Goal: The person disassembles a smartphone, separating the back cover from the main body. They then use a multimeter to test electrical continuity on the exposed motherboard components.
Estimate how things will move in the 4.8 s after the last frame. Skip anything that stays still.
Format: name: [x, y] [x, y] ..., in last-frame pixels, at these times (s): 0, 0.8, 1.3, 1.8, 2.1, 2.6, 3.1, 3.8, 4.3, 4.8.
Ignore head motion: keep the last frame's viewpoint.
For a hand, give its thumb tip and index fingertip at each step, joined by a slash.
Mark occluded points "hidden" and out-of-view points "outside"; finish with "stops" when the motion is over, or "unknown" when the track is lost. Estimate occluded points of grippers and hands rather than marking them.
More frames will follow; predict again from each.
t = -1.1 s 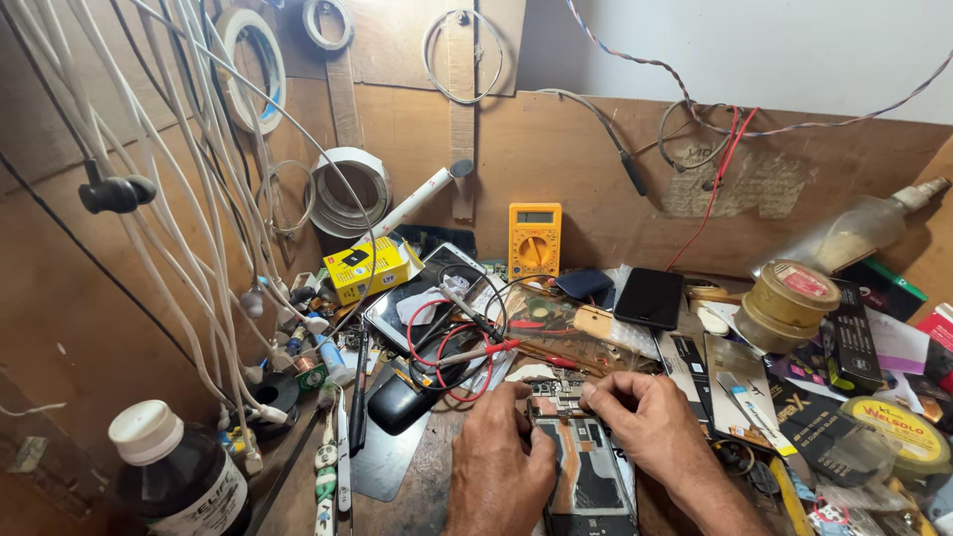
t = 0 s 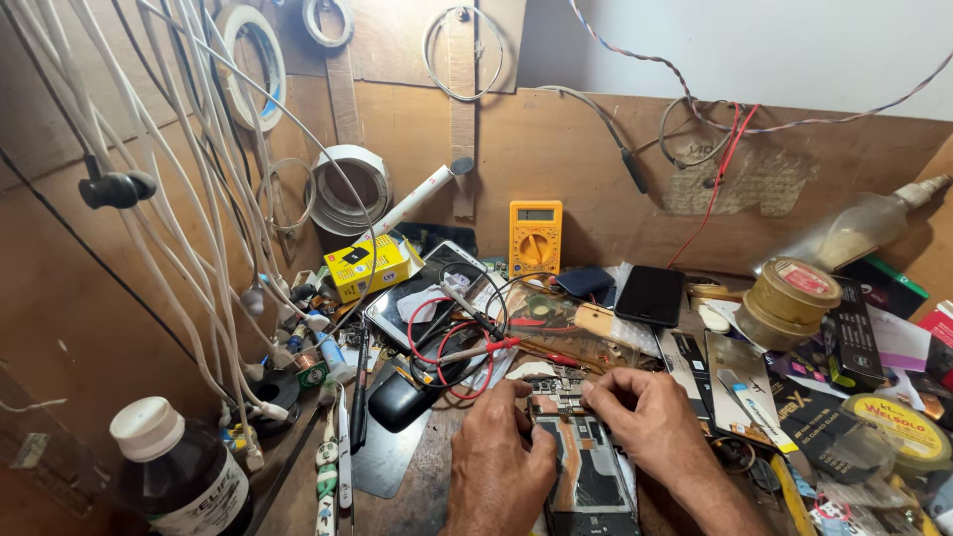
left hand: [537, 429]/[526, 387] [538, 431]/[527, 393] [537, 429]/[527, 392] [536, 429]/[526, 390] [537, 429]/[525, 391] [536, 431]/[525, 393] [551, 424]/[544, 358] [556, 427]/[551, 375] [612, 505]/[519, 387] [595, 513]/[513, 395]
right hand: [582, 387]/[596, 407] [584, 386]/[596, 407] [582, 384]/[595, 409] [598, 380]/[601, 383] [594, 397]/[593, 390] [594, 398]/[588, 391] [607, 388]/[603, 382] [604, 389]/[597, 381] [623, 376]/[618, 366] [622, 376]/[618, 368]

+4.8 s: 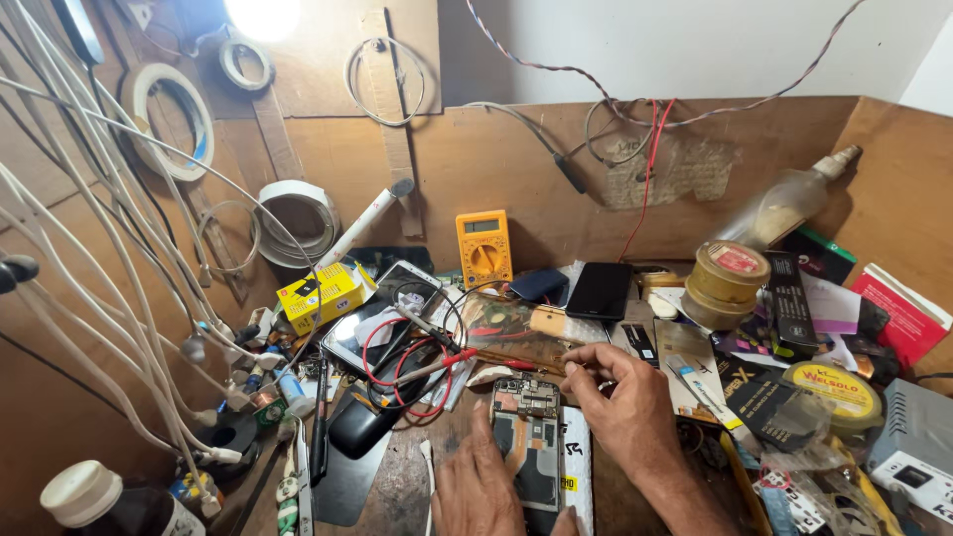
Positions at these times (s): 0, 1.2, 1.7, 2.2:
opened smartphone with exposed motherboard: [526, 447] [529, 441] [518, 416] [509, 411]
left hand: [562, 505]/[472, 401] [551, 463]/[488, 407] [500, 402]/[480, 356] [493, 394]/[472, 346]

